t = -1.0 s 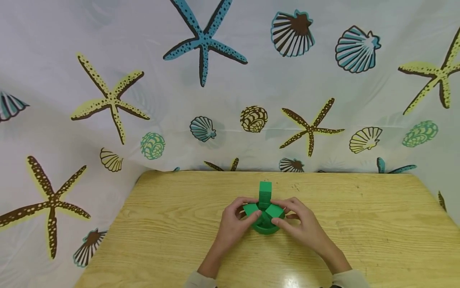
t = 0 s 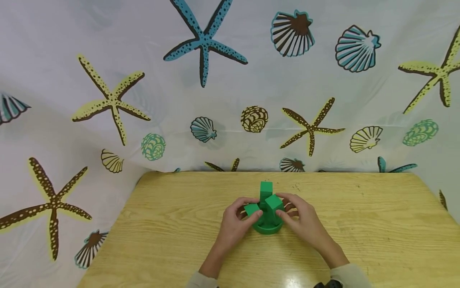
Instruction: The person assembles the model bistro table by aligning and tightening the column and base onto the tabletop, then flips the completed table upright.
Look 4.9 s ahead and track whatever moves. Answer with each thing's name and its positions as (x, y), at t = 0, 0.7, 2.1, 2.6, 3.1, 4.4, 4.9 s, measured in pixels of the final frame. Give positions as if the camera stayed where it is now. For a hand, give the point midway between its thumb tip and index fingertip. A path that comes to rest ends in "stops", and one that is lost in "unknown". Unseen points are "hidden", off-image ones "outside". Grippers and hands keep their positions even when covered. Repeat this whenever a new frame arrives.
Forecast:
green round model table: (267, 221) (267, 221) (267, 221) (267, 221) (267, 221) (269, 215) (272, 197)
green block table leg: (273, 206) (278, 207) (281, 214) (282, 214) (282, 214) (284, 203) (287, 183)

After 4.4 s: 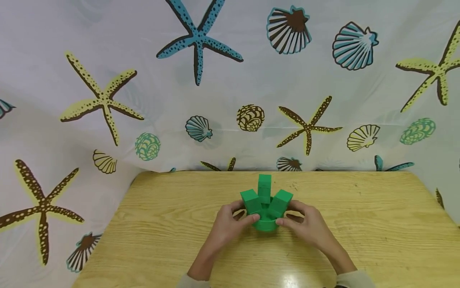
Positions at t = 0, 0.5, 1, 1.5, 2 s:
green round model table: (265, 215) (269, 198) (271, 201) (269, 205) (267, 206)
green block table leg: (280, 203) (284, 182) (283, 177) hidden hidden
right hand: (261, 205) (265, 196) (268, 193) (266, 194) (264, 196)

